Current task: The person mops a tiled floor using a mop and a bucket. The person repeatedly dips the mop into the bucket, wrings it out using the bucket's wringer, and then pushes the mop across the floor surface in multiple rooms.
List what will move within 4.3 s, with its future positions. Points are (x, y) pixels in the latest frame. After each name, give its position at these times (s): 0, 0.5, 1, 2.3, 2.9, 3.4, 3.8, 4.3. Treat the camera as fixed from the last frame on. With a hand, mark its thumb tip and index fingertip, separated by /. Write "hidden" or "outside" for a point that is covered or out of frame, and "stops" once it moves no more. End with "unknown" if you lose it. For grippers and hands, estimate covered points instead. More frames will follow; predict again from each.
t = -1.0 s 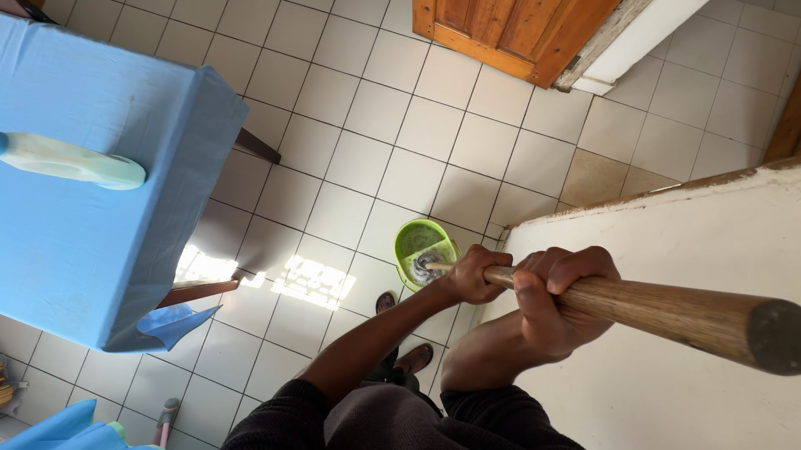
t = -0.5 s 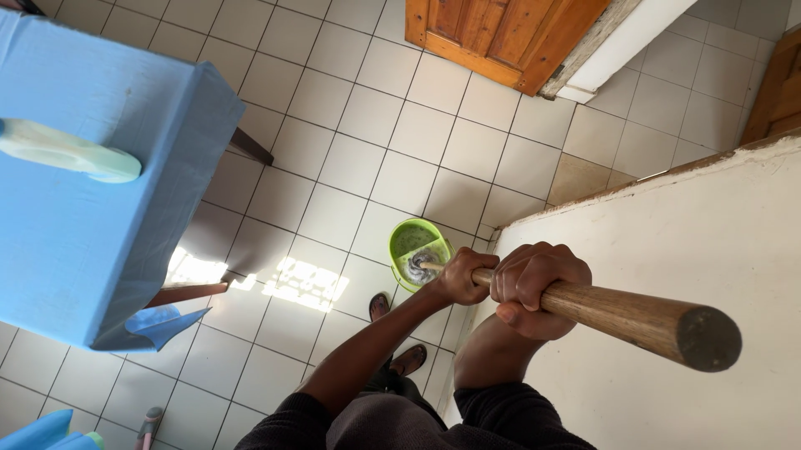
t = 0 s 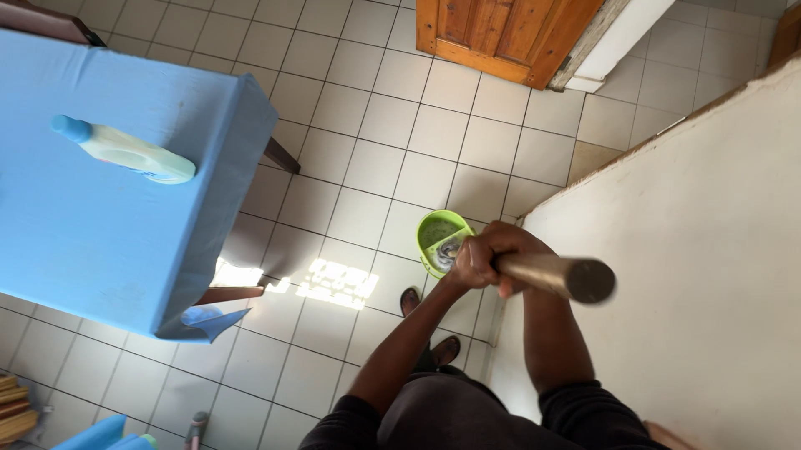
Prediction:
wooden-handled string mop: (501, 262) (457, 262) (425, 216) outside outside (578, 18) outside outside
left hand: (504, 265)/(497, 249) (456, 302)/(437, 259) (401, 283)/(398, 251) (399, 84)/(407, 82) (503, 35)/(516, 29) (566, 11)/(559, 22) outside outside/(701, 14)
right hand: (514, 299)/(501, 276) (459, 274)/(445, 263) (423, 237)/(422, 234) outside/(438, 25) outside outside outside outside/(778, 3)

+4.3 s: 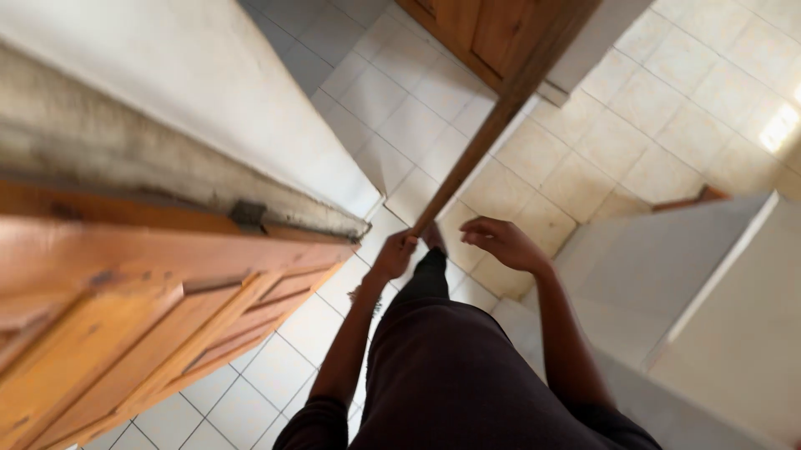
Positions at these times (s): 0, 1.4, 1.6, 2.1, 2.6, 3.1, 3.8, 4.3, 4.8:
wooden-handled string mop: (425, 220) outside outside outside outside outside outside outside outside
left hand: (417, 238)/(418, 243) outside/(386, 15) outside/(375, 6) outside outside outside outside outside outside
right hand: (471, 234)/(464, 230) outside outside outside outside outside outside outside outside

